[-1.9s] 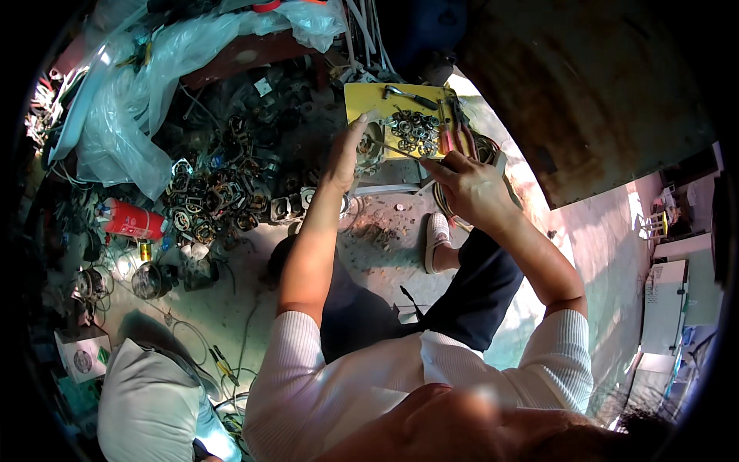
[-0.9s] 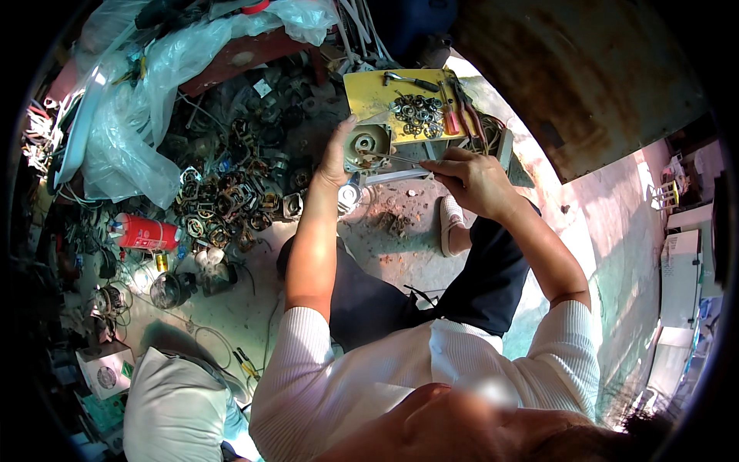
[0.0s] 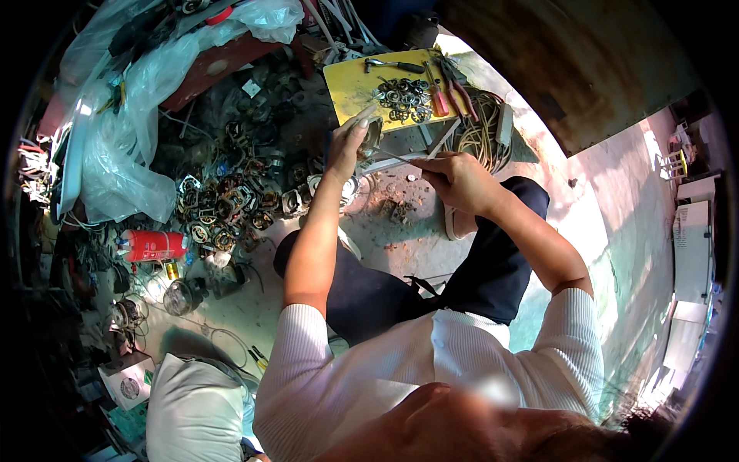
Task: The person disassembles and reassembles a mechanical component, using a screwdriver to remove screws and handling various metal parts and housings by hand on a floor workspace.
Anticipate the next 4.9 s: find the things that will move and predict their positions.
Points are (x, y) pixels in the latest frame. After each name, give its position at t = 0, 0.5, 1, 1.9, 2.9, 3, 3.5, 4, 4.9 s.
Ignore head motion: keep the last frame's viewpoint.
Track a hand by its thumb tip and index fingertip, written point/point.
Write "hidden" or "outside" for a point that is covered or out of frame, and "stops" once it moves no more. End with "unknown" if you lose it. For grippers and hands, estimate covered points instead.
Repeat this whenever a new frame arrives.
square metal motor end cap: (369, 137) (403, 162) (395, 174) (323, 190) (323, 183) stops
dark-handled screwdriver: (416, 164) (443, 186) (445, 180) (436, 204) (431, 218) (430, 218) (413, 225) (425, 207) (385, 246)
left hand: (362, 120)/(372, 110) (409, 185)/(416, 138) (407, 192)/(396, 149) (310, 193)/(321, 194) (313, 180)/(322, 187) (315, 178)/(321, 184) (305, 156)/(295, 146) (305, 198)/(291, 192) (278, 152)/(254, 146)
right hand: (432, 177)/(415, 161) (453, 198)/(445, 180) (459, 191)/(451, 177) (447, 214)/(440, 202) (439, 226)/(432, 213) (438, 226)/(430, 215) (424, 230)/(414, 222) (434, 211)/(425, 206) (393, 240)/(388, 236)

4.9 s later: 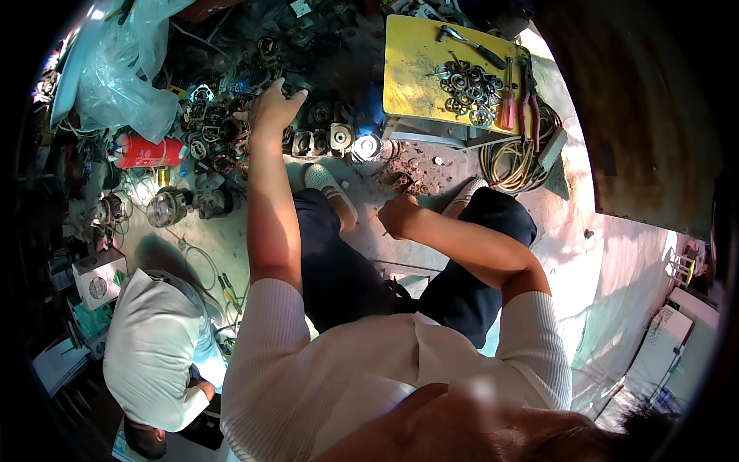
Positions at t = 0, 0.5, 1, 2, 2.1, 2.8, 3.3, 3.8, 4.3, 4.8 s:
dark-handled screwdriver: (386, 231) hidden hidden (399, 242) (401, 240) (403, 241) (401, 211) (418, 180) (438, 162) (436, 163)
left hand: (303, 93)/(278, 77) (343, 124)/(337, 108) (358, 122)/(352, 113) (342, 196)/(337, 185) (344, 195)/(335, 184) (398, 189)/(390, 178) (347, 159)/(333, 158) (334, 80)/(326, 73) (351, 60)/(342, 38) (354, 55)/(341, 38)
right hand: (396, 229)/(392, 221) (385, 242)/(381, 238) (390, 243)/(390, 239) (417, 256)/(414, 249) (418, 255)/(416, 249) (416, 247)/(413, 240) (410, 212)/(412, 207) (434, 192)/(431, 180) (456, 173)/(443, 165) (459, 169)/(447, 157)

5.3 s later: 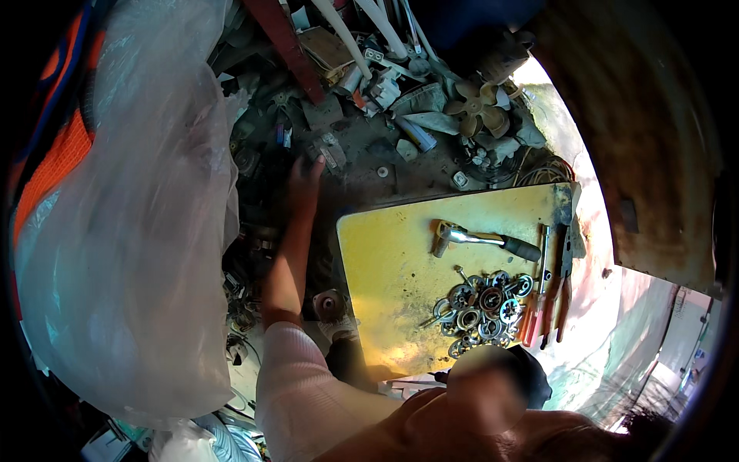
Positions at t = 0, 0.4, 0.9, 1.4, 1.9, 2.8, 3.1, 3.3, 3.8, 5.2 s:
dark-handled screwdriver: (439, 375) (443, 379) (442, 381) (433, 395) (428, 411) (428, 407) (430, 406) (422, 400) (410, 389) (433, 384)
grey finned electric motor: (330, 151) (332, 177) (332, 177) (324, 184) (276, 381) (419, 316) (412, 296) stops
left hand: (327, 162)/(311, 155) (304, 184)/(278, 172) (335, 191)/(321, 156) (336, 195)/(308, 169) (300, 310)/(234, 266) (408, 313)/(392, 233) (350, 270)/(297, 206) (260, 195)/(246, 187) (262, 171)/(237, 150) (319, 269)/(296, 238)
right hand: (458, 386)/(445, 377) (458, 393)/(448, 379) (459, 397)/(450, 385) (454, 409)/(444, 399) (447, 416)/(439, 410) (440, 410)/(436, 404) (442, 407)/(436, 403) (437, 405)/(435, 400) (425, 409)/(420, 395) (450, 400)/(446, 388)

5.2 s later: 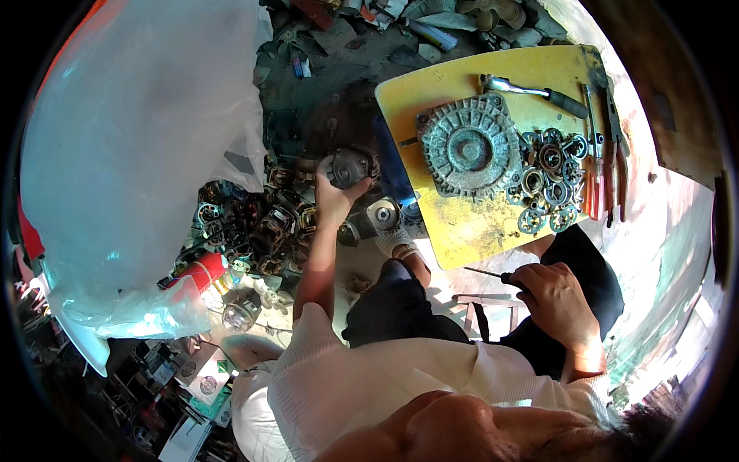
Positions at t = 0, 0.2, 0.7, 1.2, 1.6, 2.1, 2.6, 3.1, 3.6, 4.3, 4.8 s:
dark-handled screwdriver: (505, 277) (505, 282) (520, 300) (528, 288) (529, 282) (676, 238) (617, 133) (617, 134) (636, 158) (635, 180) (635, 180)
dark round motor housing: (348, 169) (385, 188) (389, 185) (389, 185) (389, 185) (389, 185) (389, 185) (389, 185) hidden hidden hidden
left hand: (366, 180)/(336, 155) (398, 205)/(374, 169) (337, 247)/(306, 238) (347, 304)/(319, 300) (286, 331)/(249, 317) (405, 323)/(351, 299) (429, 246)/(401, 209) (400, 237)/(361, 197) (416, 235)/(375, 189) (403, 151)/(399, 131) (412, 140)/(421, 129)
right hand: (524, 294)/(519, 280) (527, 296)/(521, 284) (528, 299)/(524, 291) (520, 279)/(518, 267) (516, 265)/(516, 251) (662, 182)/(636, 186) (605, 119)/(609, 110) (596, 137)/(605, 111) (609, 142)/(608, 120) (512, 138)/(509, 110) (465, 134)/(494, 125)

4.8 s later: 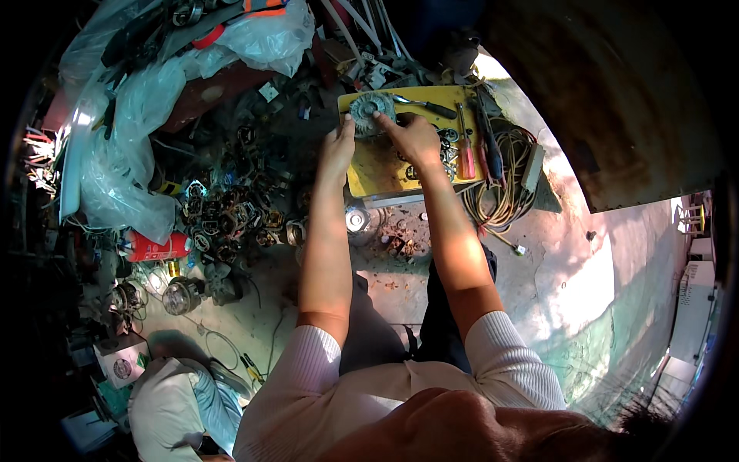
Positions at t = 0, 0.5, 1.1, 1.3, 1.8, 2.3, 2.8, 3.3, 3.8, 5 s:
grey finned electric motor: (372, 114) (375, 112) (389, 127) (392, 128) (387, 127) (380, 135) (403, 121) (398, 121) (394, 123) (386, 121)
left hand: (348, 113)/(357, 123) (344, 121)/(354, 121) (375, 154)/(361, 137) (382, 157)/(364, 138) (378, 155)/(378, 128) (329, 137)/(389, 122) (376, 149)/(359, 113) (377, 139)/(366, 113) (352, 129)/(359, 117) (352, 132)/(353, 120)
right hand: (375, 118)/(402, 131) (383, 126)/(397, 99) (411, 138)/(405, 120) (413, 140)/(409, 120) (398, 156)/(418, 111) (405, 161)/(408, 132) (411, 144)/(419, 116) (415, 139)/(403, 128) (414, 138)/(398, 130) (420, 133)/(396, 130)

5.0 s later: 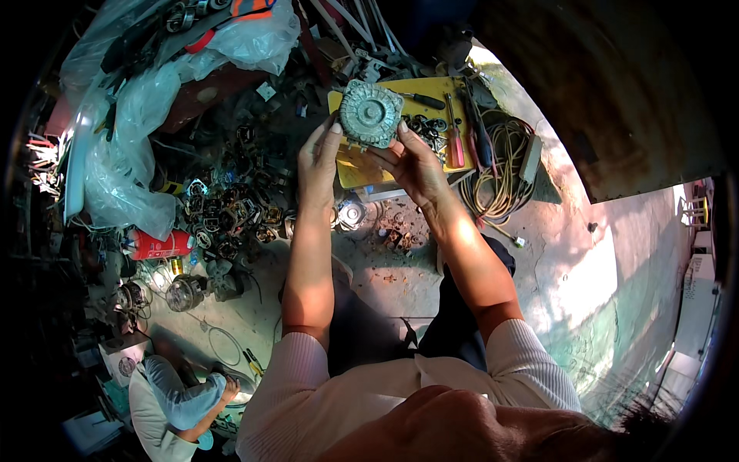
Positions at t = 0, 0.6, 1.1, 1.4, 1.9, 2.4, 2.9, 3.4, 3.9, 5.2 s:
grey finned electric motor: (369, 113) (366, 115) (355, 124) (355, 123) (354, 124) (354, 126) (357, 127) (363, 122) (330, 140) (331, 145)
left hand: (336, 125)/(340, 114) (317, 125)/(333, 113) (324, 123)/(338, 118) (324, 125)/(337, 121) (325, 124)/(332, 120) (326, 126)/(328, 123) (330, 126)/(330, 121) (312, 133)/(360, 133) (284, 141)/(331, 118) (318, 145)/(322, 125)
right hand: (404, 123)/(382, 122) (400, 125)/(380, 122) (386, 137)/(379, 122) (385, 137)/(379, 122) (386, 134)/(374, 124) (386, 133)/(371, 125) (380, 138)/(371, 127) (373, 152)/(393, 112) (354, 177)/(359, 149) (362, 150)/(360, 128)

